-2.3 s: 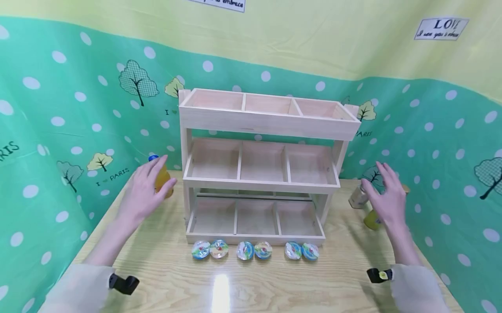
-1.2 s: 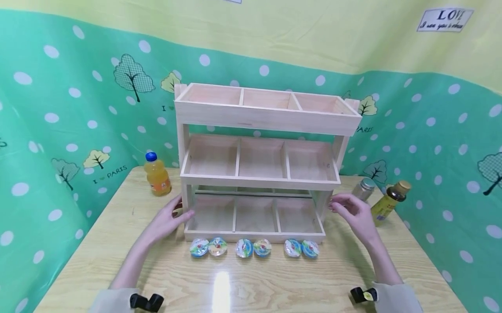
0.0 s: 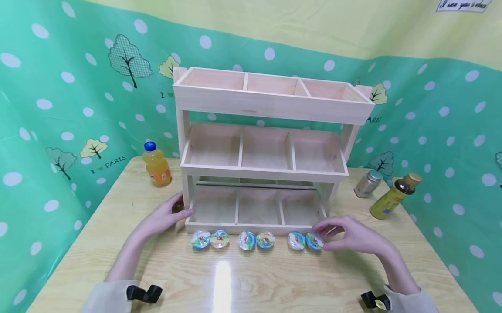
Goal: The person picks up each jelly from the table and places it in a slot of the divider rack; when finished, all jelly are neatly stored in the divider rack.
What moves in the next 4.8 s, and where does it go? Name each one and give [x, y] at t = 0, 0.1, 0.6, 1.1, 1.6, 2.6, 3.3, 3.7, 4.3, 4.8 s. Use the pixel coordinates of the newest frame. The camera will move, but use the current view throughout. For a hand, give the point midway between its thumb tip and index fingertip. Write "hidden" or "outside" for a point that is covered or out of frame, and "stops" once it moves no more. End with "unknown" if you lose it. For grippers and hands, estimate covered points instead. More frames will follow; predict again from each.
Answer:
blue jelly cup: [315, 241] [315, 241] [315, 241] [315, 244] [314, 246] [321, 243] [297, 224] [267, 210] [225, 202] [210, 194]
right hand: [316, 241] [317, 242] [315, 242] [314, 246] [311, 250] [317, 248] [292, 228] [261, 214] [217, 206] [202, 198]

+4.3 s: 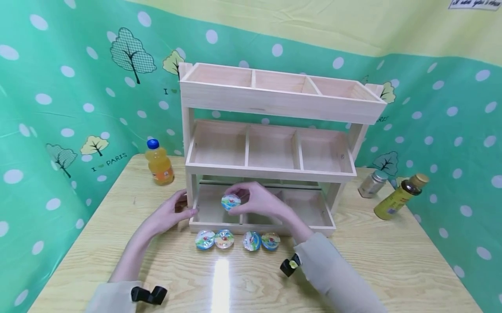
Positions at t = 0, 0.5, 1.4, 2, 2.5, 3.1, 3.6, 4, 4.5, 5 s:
blue jelly cup: [231, 202] [214, 194] [210, 201] stops
right hand: [222, 206] [206, 197] [201, 204] [204, 202] [226, 195] [266, 210] [292, 224] [300, 233] [305, 244] [301, 246]

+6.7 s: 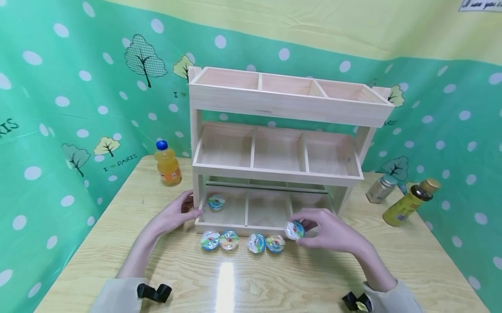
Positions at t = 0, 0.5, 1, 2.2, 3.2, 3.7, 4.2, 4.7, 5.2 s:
blue jelly cup: [294, 230] [261, 213] [236, 200] [231, 212] stops
right hand: [289, 234] [256, 217] [231, 204] [224, 215] [227, 214] [248, 212] [266, 223] [276, 232] [280, 239]

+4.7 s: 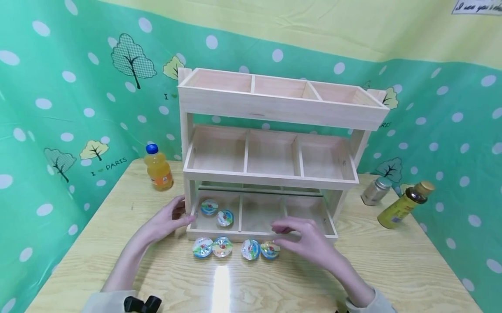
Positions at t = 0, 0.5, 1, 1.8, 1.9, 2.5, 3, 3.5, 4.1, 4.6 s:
orange-lidded jelly cup: [270, 250] [270, 250] [270, 250] [269, 252] [269, 252] [270, 253] [272, 249] [267, 225] [254, 210] [253, 214]
right hand: [270, 238] [274, 245] [271, 251] [265, 257] [265, 257] [264, 257] [266, 252] [261, 229] [247, 214] [247, 217]

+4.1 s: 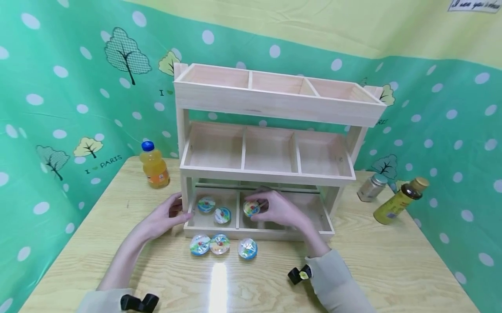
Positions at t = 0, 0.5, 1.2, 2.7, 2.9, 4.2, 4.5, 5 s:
right hand: [245, 211] [244, 214] [243, 218] [259, 216] [258, 220] [245, 252] [243, 254] [241, 256]

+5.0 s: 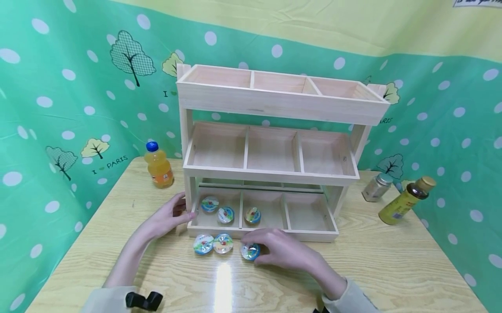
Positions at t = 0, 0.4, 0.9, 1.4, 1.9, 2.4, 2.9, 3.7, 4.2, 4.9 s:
blue jelly cup: [249, 251] [250, 252] [251, 249] [258, 231] [268, 206] stops
right hand: [244, 255] [244, 255] [243, 252] [251, 235] [263, 209] [264, 206] [263, 210] [263, 206] [253, 203] [224, 236]

